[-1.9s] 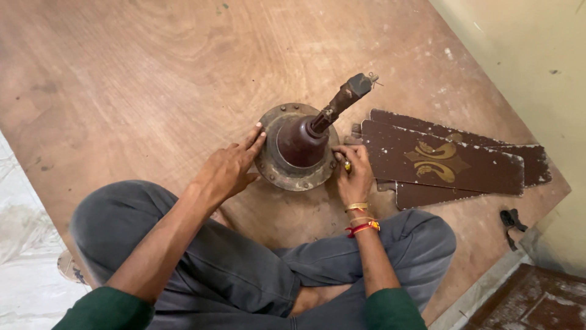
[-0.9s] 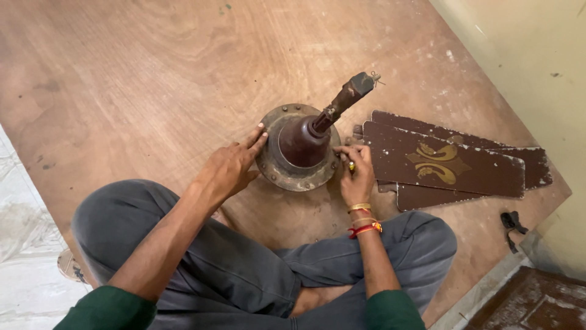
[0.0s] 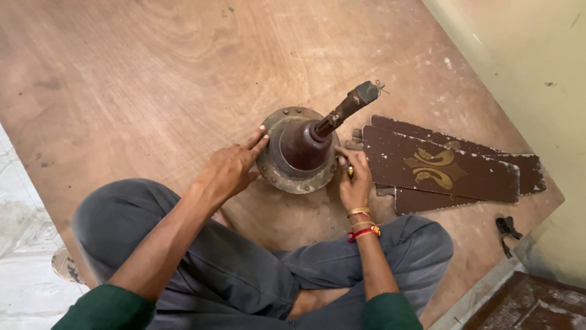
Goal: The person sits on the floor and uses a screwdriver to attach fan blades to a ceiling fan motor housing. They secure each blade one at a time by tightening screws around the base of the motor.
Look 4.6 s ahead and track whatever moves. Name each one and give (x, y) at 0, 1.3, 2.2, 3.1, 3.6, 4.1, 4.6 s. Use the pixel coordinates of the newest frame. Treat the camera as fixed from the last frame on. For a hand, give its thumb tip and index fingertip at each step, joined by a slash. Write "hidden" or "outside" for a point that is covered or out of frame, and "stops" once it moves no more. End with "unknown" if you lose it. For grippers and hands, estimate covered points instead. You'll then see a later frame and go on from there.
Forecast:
yellow screwdriver: (351, 171) (353, 187) (341, 179) (353, 180) (344, 182) stops
small metal screw: (337, 156) (335, 184) (321, 197) stops
right hand: (340, 157)/(338, 148) (340, 184)/(343, 181) (336, 173)/(335, 161) (336, 171)/(341, 158) (339, 175)/(336, 162) (336, 173)/(339, 164) (341, 176)/(337, 163)

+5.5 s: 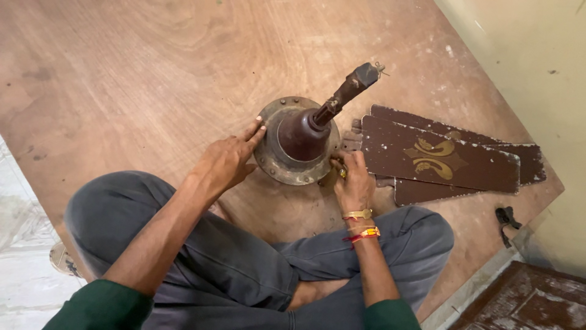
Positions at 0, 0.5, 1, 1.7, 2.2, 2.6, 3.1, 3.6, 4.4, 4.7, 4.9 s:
yellow screwdriver: (342, 171) (364, 171) (340, 187) (335, 183) (341, 180) (349, 192) (357, 193) stops
small metal screw: (331, 159) (349, 155) (327, 180) (323, 183) stops
right hand: (337, 163)/(336, 155) (349, 159)/(346, 159) (327, 182)/(336, 182) (333, 188)/(330, 176) (330, 183)/(334, 172) (345, 193)/(350, 185) (380, 156)/(374, 171) (383, 162)/(378, 163) (378, 164)/(372, 168) (374, 164)/(365, 169) (375, 164)/(364, 171)

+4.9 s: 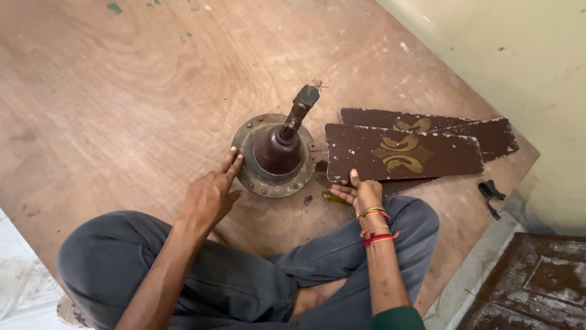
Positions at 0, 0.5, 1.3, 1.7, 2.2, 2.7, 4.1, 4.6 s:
small metal screw: (307, 201) (307, 201) (307, 201) (307, 201) (307, 201) (307, 201) (309, 209) (319, 151)
small metal screw: (309, 198) (309, 198) (305, 202) (304, 205) (312, 155) (312, 156) (310, 149) (310, 149)
right hand: (353, 169)/(345, 178) (353, 168)/(345, 175) (308, 202)/(305, 194) (308, 207)/(301, 201) (319, 160)/(316, 153) (317, 162)/(312, 155) (314, 210)/(309, 204) (322, 150)/(321, 141)

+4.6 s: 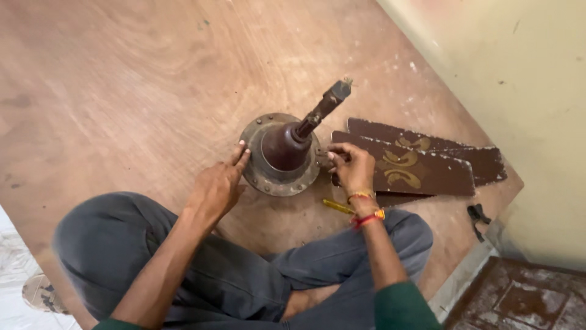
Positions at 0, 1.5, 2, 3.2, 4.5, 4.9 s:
yellow screwdriver: (340, 207) (340, 207) (340, 207) (320, 197) (342, 152) (338, 152)
right hand: (330, 153)/(330, 144) (318, 142)/(326, 146) (321, 142)/(328, 155) (323, 208)/(320, 192) (347, 152)/(360, 136) (350, 150)/(356, 137)

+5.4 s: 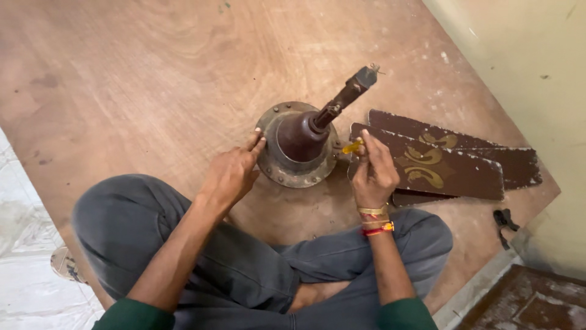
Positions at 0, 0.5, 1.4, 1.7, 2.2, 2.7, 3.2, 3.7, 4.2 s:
right hand: (365, 148)/(366, 129) (363, 145)/(369, 128) (351, 141)/(365, 123) (361, 145)/(364, 135) (353, 148)/(359, 129) (358, 144)/(364, 124) (347, 146)/(359, 125) (352, 144)/(360, 123) (352, 144)/(357, 124)

